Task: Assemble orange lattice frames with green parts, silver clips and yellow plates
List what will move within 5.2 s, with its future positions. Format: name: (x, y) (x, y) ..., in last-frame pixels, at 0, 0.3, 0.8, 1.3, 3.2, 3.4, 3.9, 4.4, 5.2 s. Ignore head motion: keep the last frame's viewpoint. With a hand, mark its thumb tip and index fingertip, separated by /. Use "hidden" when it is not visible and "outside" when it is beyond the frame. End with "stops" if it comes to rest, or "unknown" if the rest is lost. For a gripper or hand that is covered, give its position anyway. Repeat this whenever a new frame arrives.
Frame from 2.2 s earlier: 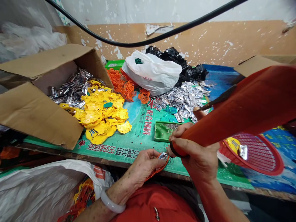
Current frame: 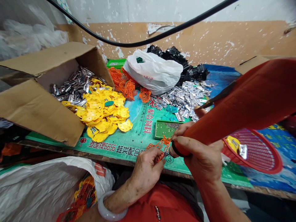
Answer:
orange electric screwdriver: (237, 110) (238, 109) (238, 113) (234, 116) (234, 122) (237, 124) (238, 111) (235, 71) (202, 36)
orange lattice frame: (160, 149) (163, 154) (160, 166) (160, 165) (160, 165) (158, 165) (158, 146) (160, 146) (159, 137)
left hand: (164, 160)/(164, 163) (169, 161)/(166, 164) (172, 162)/(164, 163) (170, 161)/(164, 163) (171, 162)/(165, 163) (168, 162)/(163, 161) (156, 158)/(161, 162) (160, 158)/(164, 156) (152, 150)/(156, 143)
right hand: (177, 136)/(183, 134) (177, 137)/(183, 135) (174, 140)/(180, 138) (173, 140)/(179, 139) (167, 147)/(176, 149) (168, 147)/(177, 143) (190, 128)/(199, 119) (196, 131)/(232, 114) (171, 147)/(164, 147)

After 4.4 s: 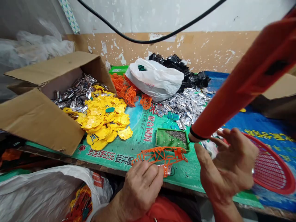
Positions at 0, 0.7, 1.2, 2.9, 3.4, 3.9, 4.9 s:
orange electric screwdriver: (238, 85) (203, 50) (203, 50) (218, 91) (203, 90) (202, 97) (201, 109)
orange lattice frame: (160, 159) (160, 149) (157, 148) (166, 162) (170, 163) (169, 163) (171, 162)
left hand: (160, 172)/(165, 170) (152, 163)/(156, 156) (149, 161)/(155, 159) (161, 164)/(163, 170) (163, 157)/(165, 169) (161, 161)/(163, 169) (164, 158)/(164, 168)
right hand: (198, 146)/(237, 131) (173, 160)/(164, 161) (169, 159)/(163, 158) (192, 112)/(196, 111) (185, 84)/(187, 82) unknown

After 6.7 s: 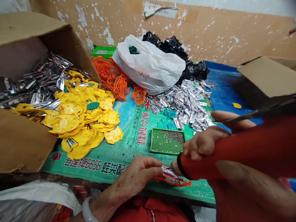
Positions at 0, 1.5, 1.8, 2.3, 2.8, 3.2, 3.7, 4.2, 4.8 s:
orange lattice frame: (170, 176) (169, 185) (172, 179) (169, 190) (157, 182) (150, 159) (131, 165) (125, 156) (126, 158)
left hand: (165, 171)/(173, 174) (165, 174)/(168, 176) (166, 175)/(169, 173) (163, 176)/(163, 168) (156, 164)/(152, 152) (146, 159)/(151, 147) (129, 154)/(133, 148) (121, 160)/(123, 145) (120, 151)/(124, 144)
right hand: (225, 158)/(222, 115) (187, 165)/(195, 132) (209, 163)/(221, 113) (203, 138)/(213, 136) (166, 180)/(168, 159) (144, 168)/(147, 147) (142, 118)/(143, 116) (153, 113)/(156, 110) (143, 132)/(143, 134)

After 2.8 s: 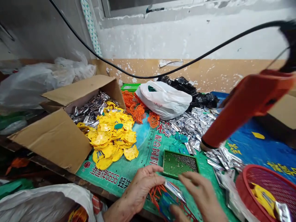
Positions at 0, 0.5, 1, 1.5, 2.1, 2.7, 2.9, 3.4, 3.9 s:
orange lattice frame: (169, 199) (162, 174) (146, 177) (142, 169) (142, 170) (157, 191) (156, 188) (164, 173) (163, 179)
silver clip: hidden hidden hidden hidden (153, 154) (157, 182) (160, 187) (167, 186) (168, 195)
left hand: (168, 179)/(164, 170) (159, 171)/(163, 163) (146, 166)/(148, 162) (139, 171)/(141, 159) (139, 163)/(141, 158) (158, 174)/(160, 167) (160, 174)/(162, 171) (167, 185)/(174, 177) (165, 200)/(172, 182)
right hand: (178, 203)/(178, 178) (157, 182)/(160, 164) (156, 139)/(157, 137) (165, 136)/(169, 133) (157, 150)/(157, 153) (158, 180)/(158, 174) (162, 181)/(159, 177) (169, 190)/(171, 191) (170, 197)/(168, 195)

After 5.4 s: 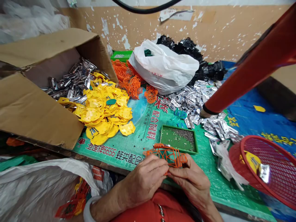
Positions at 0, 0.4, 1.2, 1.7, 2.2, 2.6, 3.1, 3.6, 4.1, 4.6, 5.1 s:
orange lattice frame: (166, 157) (166, 156) (164, 157) (167, 158) (168, 159) (166, 159) (167, 163) (170, 166) (168, 163) (159, 164) (161, 163)
left hand: (165, 175)/(173, 173) (163, 172)/(170, 172) (163, 172)/(165, 174) (158, 167)/(164, 162) (158, 169)/(163, 173) (158, 173)/(163, 177) (159, 179)/(166, 184) (160, 182)/(171, 179) (166, 178)/(170, 180) (161, 174)/(163, 180) (164, 169)/(158, 174)
right hand: (171, 175)/(169, 173) (171, 174)/(168, 172) (170, 170)/(166, 165) (174, 172)/(170, 169) (175, 174)/(170, 170) (174, 174)/(169, 169) (169, 179)/(169, 177) (173, 181)/(173, 178) (170, 179)/(169, 178) (163, 171)/(161, 176) (230, 124)/(272, 100)

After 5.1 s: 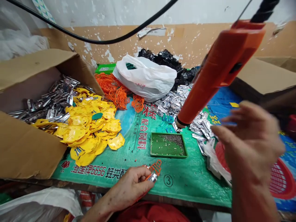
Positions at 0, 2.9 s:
orange electric screwdriver: (215, 73) (237, 121)
orange lattice frame: (152, 175) (155, 184)
left hand: (155, 180)/(150, 187) (166, 177)/(164, 184)
right hand: (204, 127)/(231, 103) (202, 128)/(212, 115)

